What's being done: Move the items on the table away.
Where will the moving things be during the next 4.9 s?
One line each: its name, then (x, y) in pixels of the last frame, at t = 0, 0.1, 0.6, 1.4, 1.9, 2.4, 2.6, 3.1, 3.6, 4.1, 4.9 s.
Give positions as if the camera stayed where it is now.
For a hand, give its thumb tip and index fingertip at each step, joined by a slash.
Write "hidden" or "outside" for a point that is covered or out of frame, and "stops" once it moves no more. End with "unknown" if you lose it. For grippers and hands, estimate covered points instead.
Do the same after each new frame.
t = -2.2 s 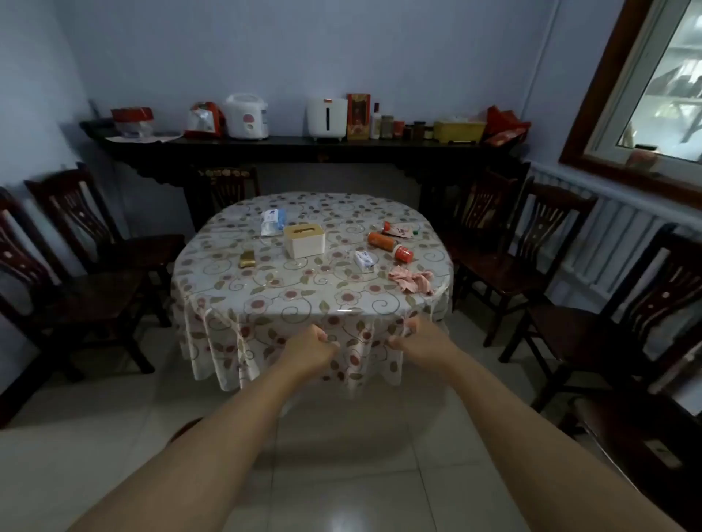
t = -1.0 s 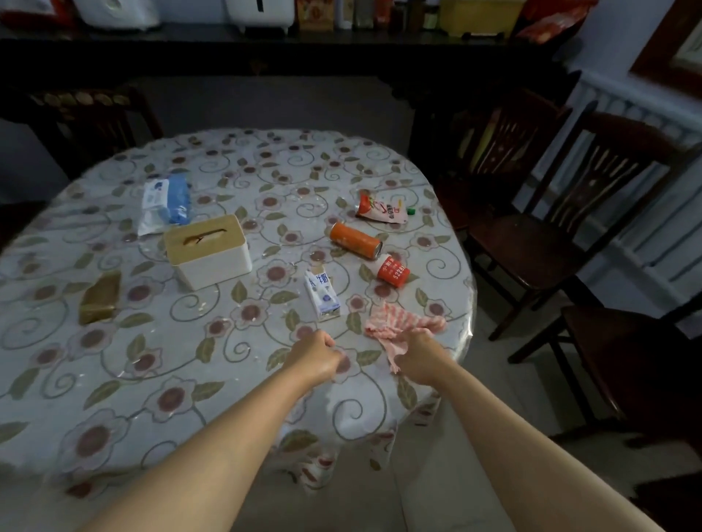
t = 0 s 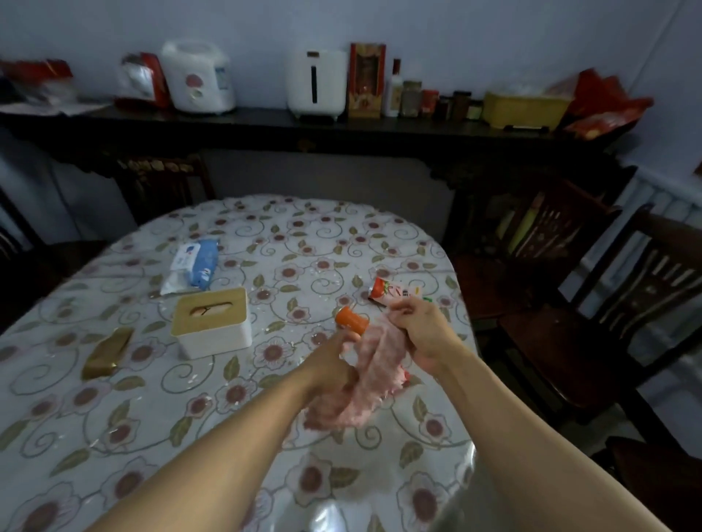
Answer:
pink cloth: (371, 373) (381, 347) (341, 297) (437, 279) (453, 288) (439, 283) (404, 290) (399, 285) (395, 268) (383, 265) (316, 296)
ketchup pouch with green cap: (393, 291) (393, 291) (393, 291) (393, 291) (400, 309) (386, 282) (368, 276) (324, 256) (322, 247) (325, 239) (290, 238)
left hand: (358, 375)/(362, 343) (364, 352)/(376, 346) (334, 268)/(342, 266) (401, 281)/(400, 267) (414, 289)/(417, 283) (388, 255)/(391, 258) (356, 253)/(361, 254) (307, 236)/(314, 234) (306, 232)/(312, 228) (309, 226)/(314, 221) (272, 225)/(278, 221)
right hand: (389, 317)/(380, 309) (402, 303)/(385, 297) (341, 289)/(341, 305) (447, 259)/(442, 258) (459, 272)/(456, 269) (441, 287)/(442, 277) (411, 295)/(406, 283) (399, 275)/(396, 269) (399, 273)/(398, 259) (380, 262)/(375, 255) (317, 293)/(307, 289)

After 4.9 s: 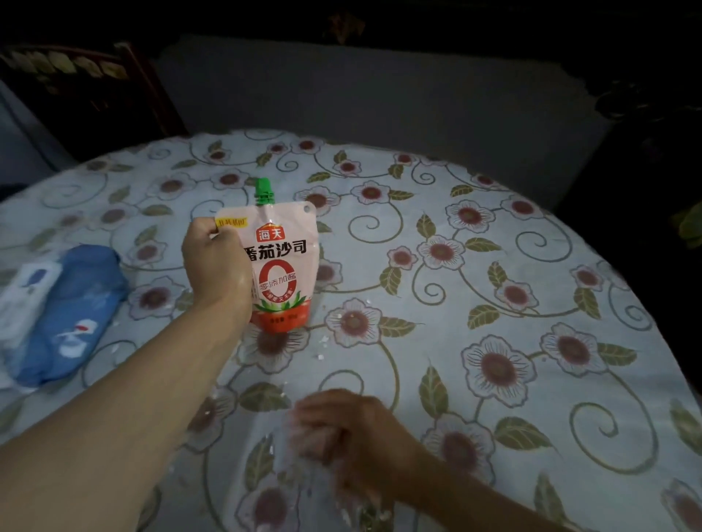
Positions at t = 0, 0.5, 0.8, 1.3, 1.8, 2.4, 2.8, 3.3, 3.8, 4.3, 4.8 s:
pink cloth: (324, 448) (311, 330) (258, 382) (273, 241) (203, 278) (277, 413) (274, 517) (354, 527) outside stops
ketchup pouch with green cap: (275, 263) (198, 273) (149, 273) (104, 272) (98, 282) (111, 313) (152, 349) (266, 362) (356, 318) (378, 304) (378, 294)
left hand: (223, 237)/(234, 230) (137, 255)/(148, 243) (85, 254)/(95, 241) (35, 251)/(43, 240) (25, 260)/(34, 246) (31, 295)/(35, 280) (72, 326)/(85, 314) (201, 332)/(210, 329) (307, 284)/(318, 288) (342, 277)/(349, 279) (231, 368)/(226, 309)
right hand: (326, 440)/(301, 424) (317, 344)/(302, 317) (247, 402)/(242, 391) (287, 262)/(270, 239) (219, 279)/(195, 283) (283, 415)/(258, 414) (261, 508)/(238, 479) (343, 511)/(327, 469) (376, 399)/(399, 347) (413, 309)/(409, 302) (312, 424)/(344, 353)

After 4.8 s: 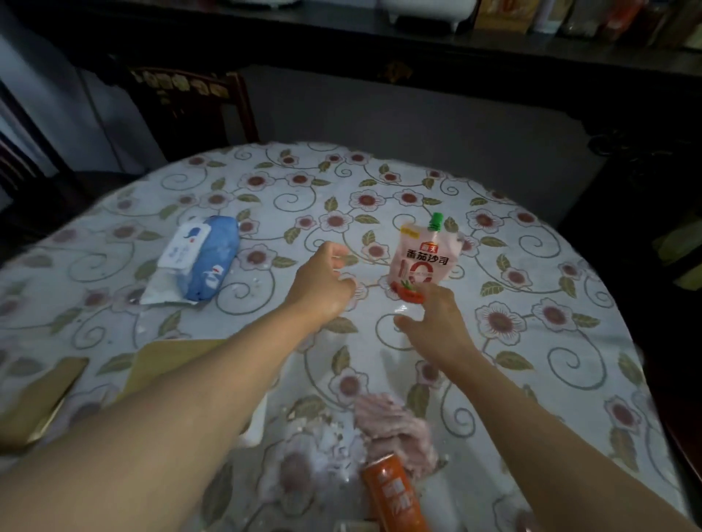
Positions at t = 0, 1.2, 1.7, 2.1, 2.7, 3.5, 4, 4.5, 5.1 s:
white tissue box with wooden lid: (181, 378) (308, 293) (345, 245) (340, 240) stops
blue and white wet wipes pack: (195, 260) (195, 260) (189, 247) (201, 250) (258, 267) (413, 322) (403, 325) stops
orange drink can: (394, 494) (394, 494) (394, 494) (394, 494) (394, 494) (394, 494) (394, 494) (420, 522) outside
small white milk carton: (356, 527) (356, 527) (356, 527) (356, 527) (356, 527) (356, 527) (356, 527) (356, 527) outside
left hand: (352, 279)/(346, 249) (176, 291)/(172, 269) (211, 260)/(188, 235) (214, 264)/(176, 240) (235, 276)/(226, 243) (388, 334)/(399, 289) (369, 420)/(376, 380) (317, 508)/(349, 464) outside
right hand: (394, 315)/(410, 282) (292, 321)/(310, 292) (346, 255)/(349, 238) (303, 271)/(311, 228) (342, 304)/(366, 270) (473, 375)/(489, 344) (396, 457)/(426, 411) (377, 495)/(437, 455) outside

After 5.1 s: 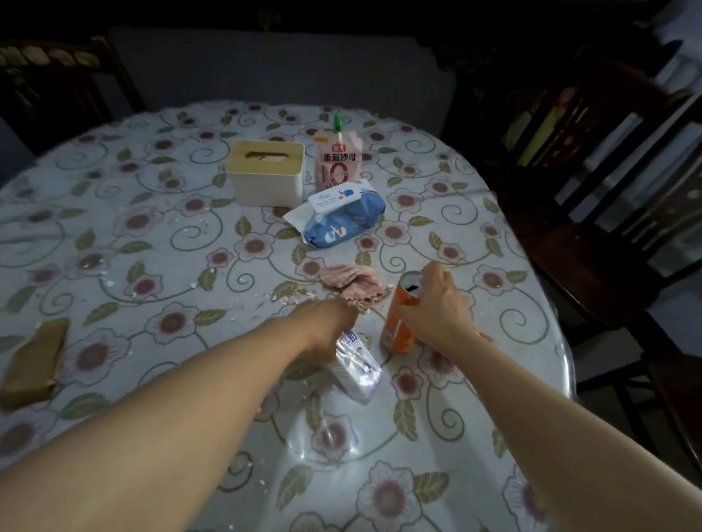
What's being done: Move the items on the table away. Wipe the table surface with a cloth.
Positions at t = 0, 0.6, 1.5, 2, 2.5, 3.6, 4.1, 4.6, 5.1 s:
pink cloth: (353, 283) (353, 283) (353, 283) (353, 283) (353, 283) (353, 283) (353, 289) (388, 300) (436, 255)
orange drink can: (404, 313) (416, 259) (422, 182) stops
small white milk carton: (354, 364) (346, 284) (394, 180) stops
small red container with white lid: (457, 331) (457, 331) (457, 331) (457, 331) (460, 344) (406, 214) stops
left hand: (329, 354)/(351, 324) (348, 259)/(352, 229) (400, 175)/(395, 157) (402, 200)/(393, 163) (395, 270)/(389, 234) (341, 252)/(338, 226) (322, 282)/(326, 255) (347, 259)/(356, 234) (431, 239)/(429, 235)
right hand: (400, 304)/(421, 279) (419, 254)/(445, 227) (423, 180)/(429, 150) (438, 211)/(451, 179) (432, 340)/(440, 301) (398, 233)/(399, 216) (370, 269)/(360, 269) (401, 263)/(399, 271) (442, 236)/(440, 218)

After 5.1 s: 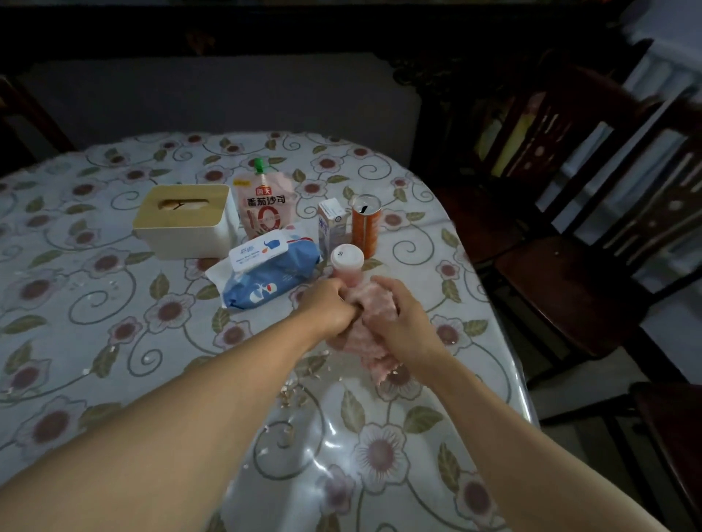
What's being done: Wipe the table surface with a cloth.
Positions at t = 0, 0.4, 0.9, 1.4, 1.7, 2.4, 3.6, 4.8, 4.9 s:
pink cloth: (367, 324) (428, 261) (371, 282) (331, 407) (468, 323) (417, 334) (324, 518) (415, 373) (410, 374)
left hand: (358, 307)/(357, 301) (344, 306)/(347, 291) (324, 305)/(335, 283) (317, 339)/(338, 329) (354, 347)/(371, 312) (324, 348)/(350, 317) (357, 414)/(382, 402) (236, 381)/(246, 346) (236, 380)/(245, 346)
right hand: (368, 307)/(367, 281) (446, 250)/(441, 235) (383, 304)/(363, 283) (347, 412)/(322, 390) (488, 335)/(476, 305) (425, 323)/(411, 320) (336, 522)/(317, 490) (433, 381)/(436, 351) (429, 386)/(429, 353)

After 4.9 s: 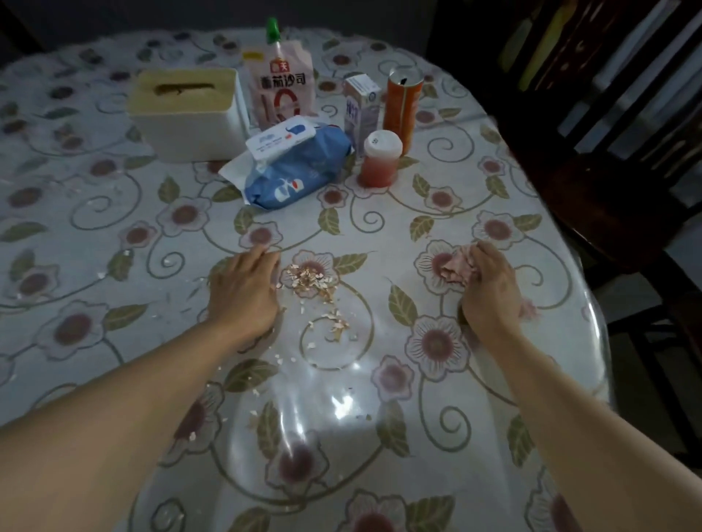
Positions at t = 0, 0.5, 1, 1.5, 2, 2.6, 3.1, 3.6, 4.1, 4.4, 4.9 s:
pink cloth: (461, 268) (262, 439) (399, 264) (265, 334) (340, 234) (170, 314) (237, 247) outside outside (88, 262) (189, 207)
left hand: (269, 280)/(275, 247) (269, 287)/(276, 248) (249, 259)/(260, 225) (252, 257)/(262, 227) (197, 253)/(213, 227) (144, 258)/(164, 229) (135, 255)/(153, 225) (74, 284)/(98, 242) outside outside (83, 239)/(101, 207)
right hand: (483, 279)/(480, 247) (253, 424)/(244, 423) (425, 252)/(417, 227) (276, 333)/(253, 311) (355, 227)/(342, 202) (191, 295)/(157, 297) (246, 243)/(236, 224) (13, 393)/outside (4, 299)/outside (104, 233)/(90, 221) (188, 210)/(192, 190)

